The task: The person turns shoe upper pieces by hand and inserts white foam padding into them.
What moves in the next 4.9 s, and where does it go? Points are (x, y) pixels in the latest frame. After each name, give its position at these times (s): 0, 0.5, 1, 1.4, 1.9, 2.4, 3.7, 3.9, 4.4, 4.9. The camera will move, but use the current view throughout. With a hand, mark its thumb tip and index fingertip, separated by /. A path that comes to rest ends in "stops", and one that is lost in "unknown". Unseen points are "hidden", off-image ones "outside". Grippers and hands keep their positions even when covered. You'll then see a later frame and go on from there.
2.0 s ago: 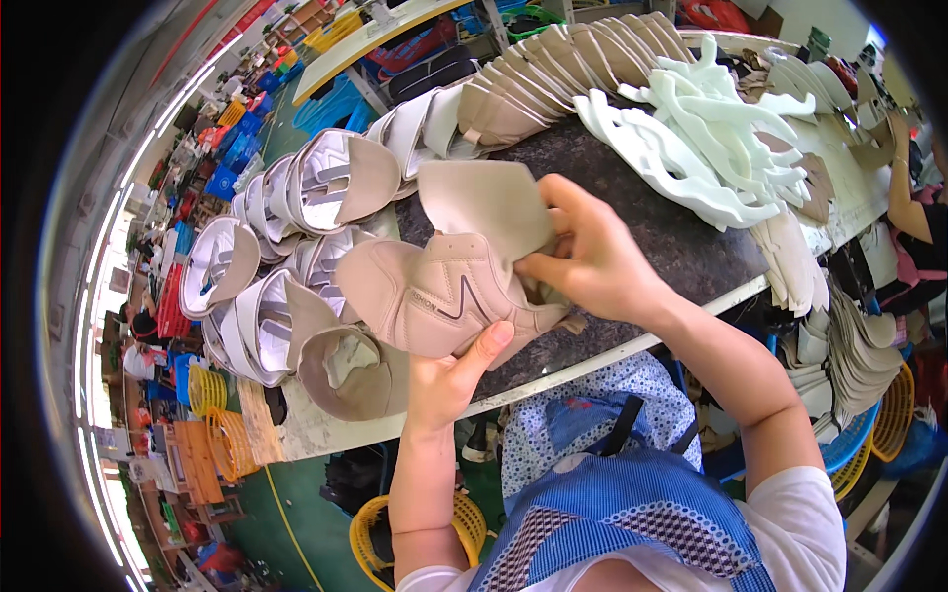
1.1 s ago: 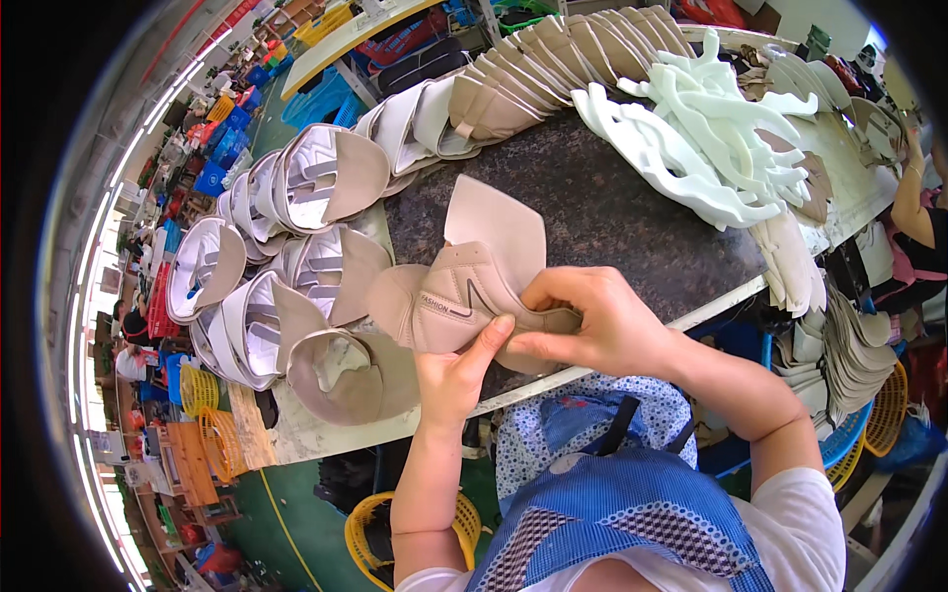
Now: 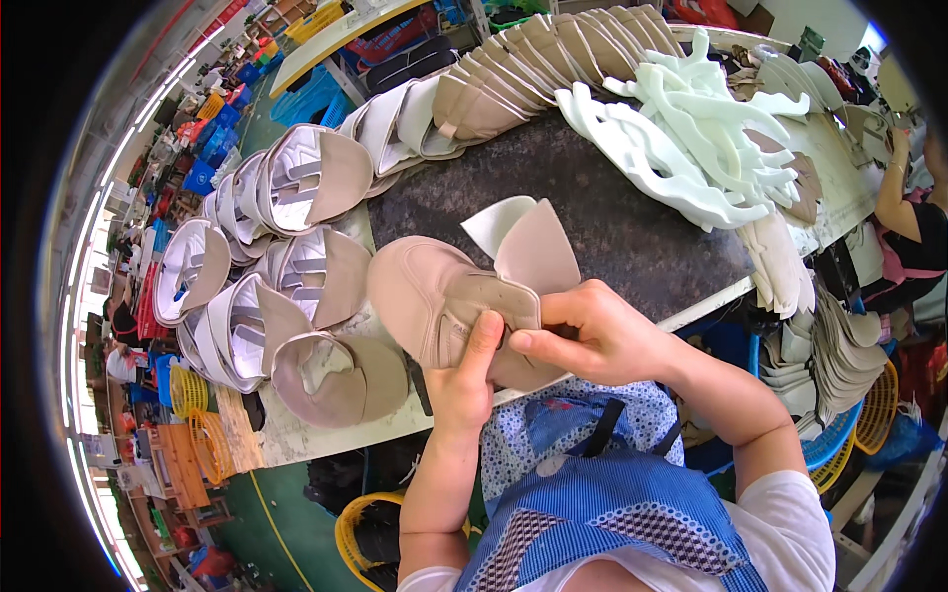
beige shoe upper: (471, 299) (485, 345) (488, 350) (488, 334) (488, 325) (491, 348) (433, 312) (440, 317) (476, 333) (474, 250)
left hand: (488, 318)/(478, 283) (441, 359)/(487, 315) (494, 380)/(466, 351) (462, 411)/(488, 332) (394, 300)/(437, 262) (482, 370)/(486, 343) (430, 339)/(449, 301) (441, 337)/(453, 303) (431, 319)/(433, 277) (551, 319)/(528, 266)
right hand: (525, 344)/(533, 343) (553, 373)/(555, 379) (556, 380)/(580, 388) (555, 350)/(577, 361) (541, 338)/(521, 357) (574, 317)/(568, 331) (463, 339)/(462, 314) (476, 335)/(476, 323) (504, 313)/(506, 308) (549, 293)/(534, 257)

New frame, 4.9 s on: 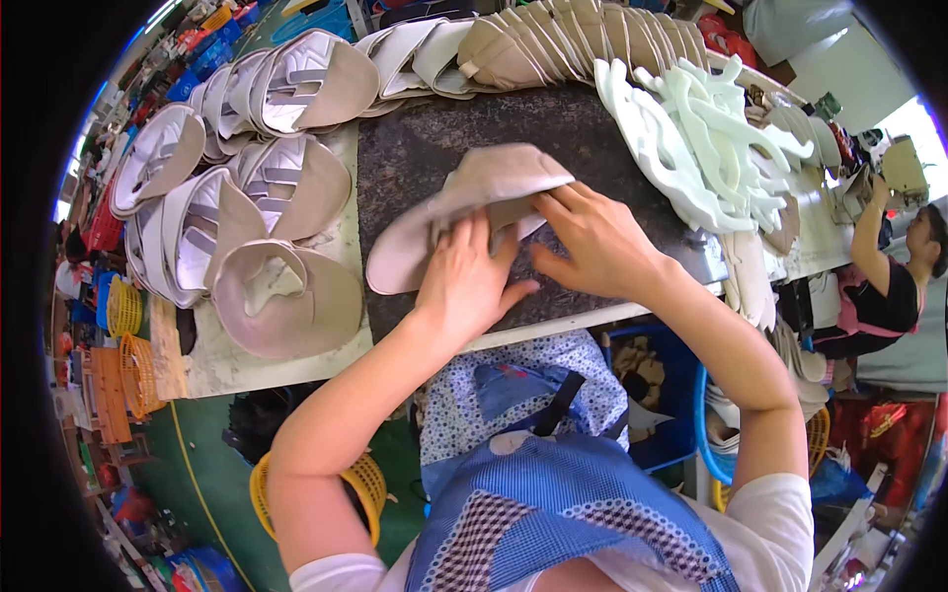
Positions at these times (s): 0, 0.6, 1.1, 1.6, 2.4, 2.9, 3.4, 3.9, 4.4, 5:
beige shoe upper: (467, 192) (444, 175) (470, 197) (438, 200) (455, 226) (493, 192) (479, 245) (334, 283) (332, 297) (336, 332)
left hand: (526, 282)/(514, 224) (493, 205)/(485, 186) (466, 267)/(463, 239) (456, 273)/(445, 224) (422, 307)/(434, 275) (455, 283)/(427, 243) (435, 311)/(408, 268) (267, 359)/(248, 362) (265, 373)/(259, 333) (274, 395)/(280, 381)
right hand: (538, 252)/(532, 211) (530, 194)/(523, 187) (530, 241)/(509, 212) (483, 258)/(474, 227) (539, 255)/(517, 222) (491, 237)/(479, 200) (485, 288)/(480, 259) (261, 357)/(253, 267) (320, 387)/(290, 355) (328, 398)/(315, 390)

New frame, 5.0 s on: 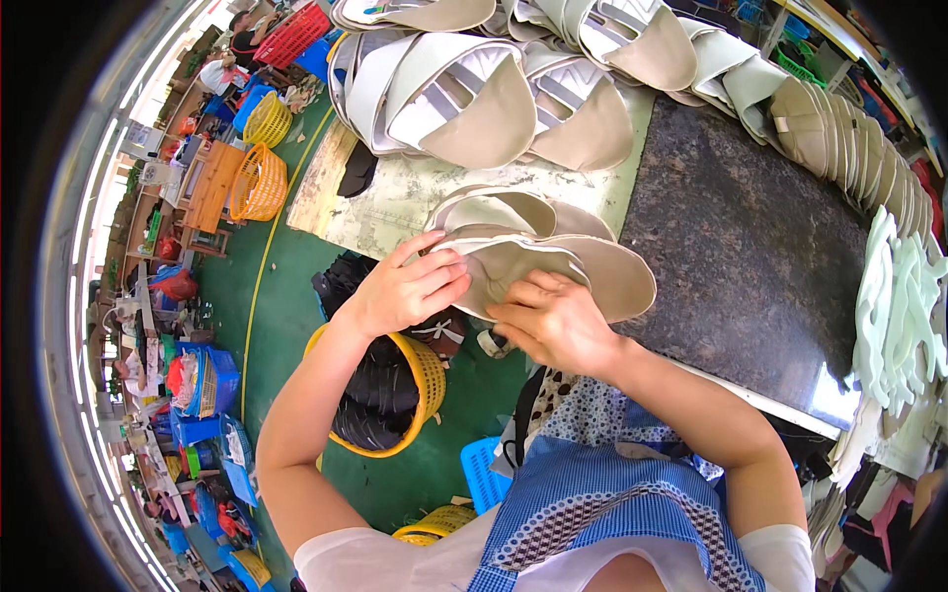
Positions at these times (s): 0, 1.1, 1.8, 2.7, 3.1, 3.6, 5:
beige shoe upper: (541, 269) hidden (557, 214) stops
beige shoe upper: hidden (646, 186) (770, 313) (757, 305) (729, 308) (731, 324) (766, 373)
white foam padding strip: hidden hidden (878, 295) (881, 331) (786, 259) (736, 261) (785, 298)
left hand: (443, 292)/(461, 282) (627, 165)/(660, 121) (843, 303)/(875, 306) (738, 292)/(755, 231) (714, 243)/(735, 194) (716, 272)/(760, 211) (771, 305)/(774, 288)
right hand: (510, 330)/(502, 316) (825, 186)/(828, 138) (876, 318)/(887, 312) (888, 330)/(875, 307) (784, 256)/(773, 253) (758, 276)/(754, 265) (778, 301)/(819, 296)

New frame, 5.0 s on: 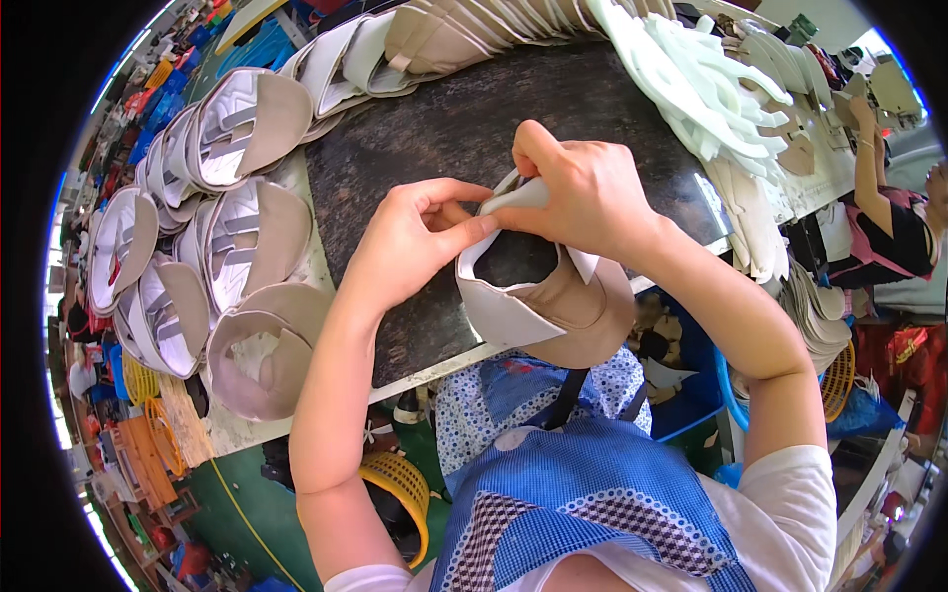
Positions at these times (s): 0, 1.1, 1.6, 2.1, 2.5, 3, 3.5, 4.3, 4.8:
beige shoe upper: (545, 289) (546, 284) (544, 277) (542, 239) (533, 231) (534, 235) (472, 218) (441, 205) (441, 205)
white foam padding strip: (504, 204) (503, 195) (495, 191) (495, 188) (484, 186) (477, 187) (421, 199) hidden hidden
left hand: (492, 227)/(491, 204) (480, 205)/(491, 186) (492, 206)/(483, 195) (474, 209)/(484, 179) (470, 204)/(478, 185) (468, 186)/(467, 173) (329, 194)/(461, 164) (388, 183)/(445, 162) (405, 231)/(448, 189)
right hand: (497, 214)/(537, 165) (539, 212)/(554, 191) (539, 207)/(530, 179) (542, 192)/(544, 129) (521, 174)/(514, 156) (512, 166)/(521, 146) (479, 141)/(456, 104) (538, 112)/(515, 119) (543, 135)/(521, 138)

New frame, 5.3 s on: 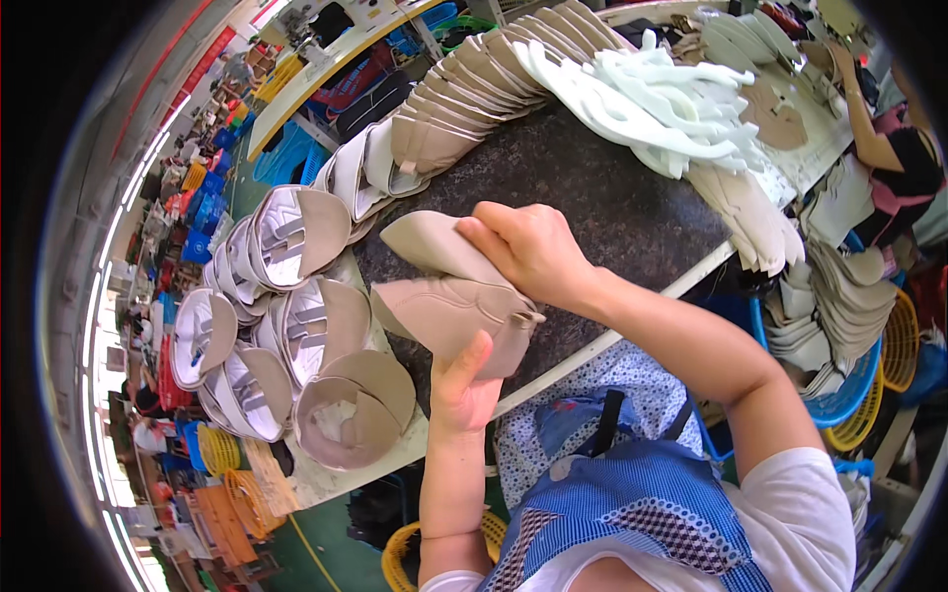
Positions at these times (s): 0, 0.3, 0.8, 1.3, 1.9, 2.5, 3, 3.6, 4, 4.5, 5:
beige shoe upper: (452, 296) (434, 313) (442, 312) (435, 318) (460, 304) (478, 280) (478, 270) (442, 278) (426, 295) (447, 303) (478, 311)
left hand: (478, 337)/(480, 277) (450, 354)/(440, 296) (457, 357)/(458, 301) (483, 363)/(464, 304) (501, 362)/(475, 287) (442, 316)/(458, 279) (455, 322)/(493, 271) (471, 320)/(433, 261) (484, 331)/(453, 283) (496, 327)/(453, 273) (493, 316)/(470, 281)
right hand: (467, 226)/(493, 239) (424, 241)/(451, 252) (445, 259)/(474, 264) (541, 259)/(521, 232) (521, 358)/(517, 335) (554, 351)/(541, 317) (559, 190)/(554, 200) (500, 276)/(482, 224) (488, 288)/(482, 221) (526, 349)/(533, 341) (529, 346)/(539, 341)

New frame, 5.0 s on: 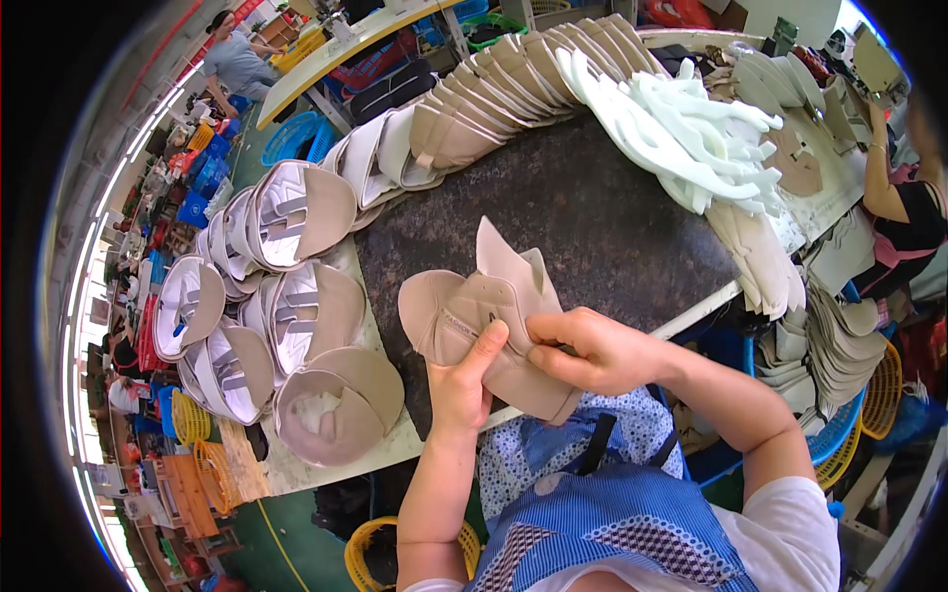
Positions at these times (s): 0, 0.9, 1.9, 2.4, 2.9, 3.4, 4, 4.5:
beige shoe upper: (486, 323) (497, 303) (524, 372) (527, 370) (503, 357) (550, 349) (555, 347) (444, 335)
left hand: (501, 329)/(479, 290) (525, 327)/(520, 297) (536, 393)/(517, 355) (472, 403)/(511, 367) (454, 310)/(466, 291) (548, 431)/(548, 405) (511, 338)/(543, 304) (434, 344)/(441, 311)
right hand: (534, 364)/(544, 360) (542, 332)/(549, 335) (564, 418)/(572, 418) (575, 398)/(590, 420) (559, 438)/(592, 420) (623, 231)/(526, 287) (581, 243)/(587, 241) (482, 338)/(472, 305)

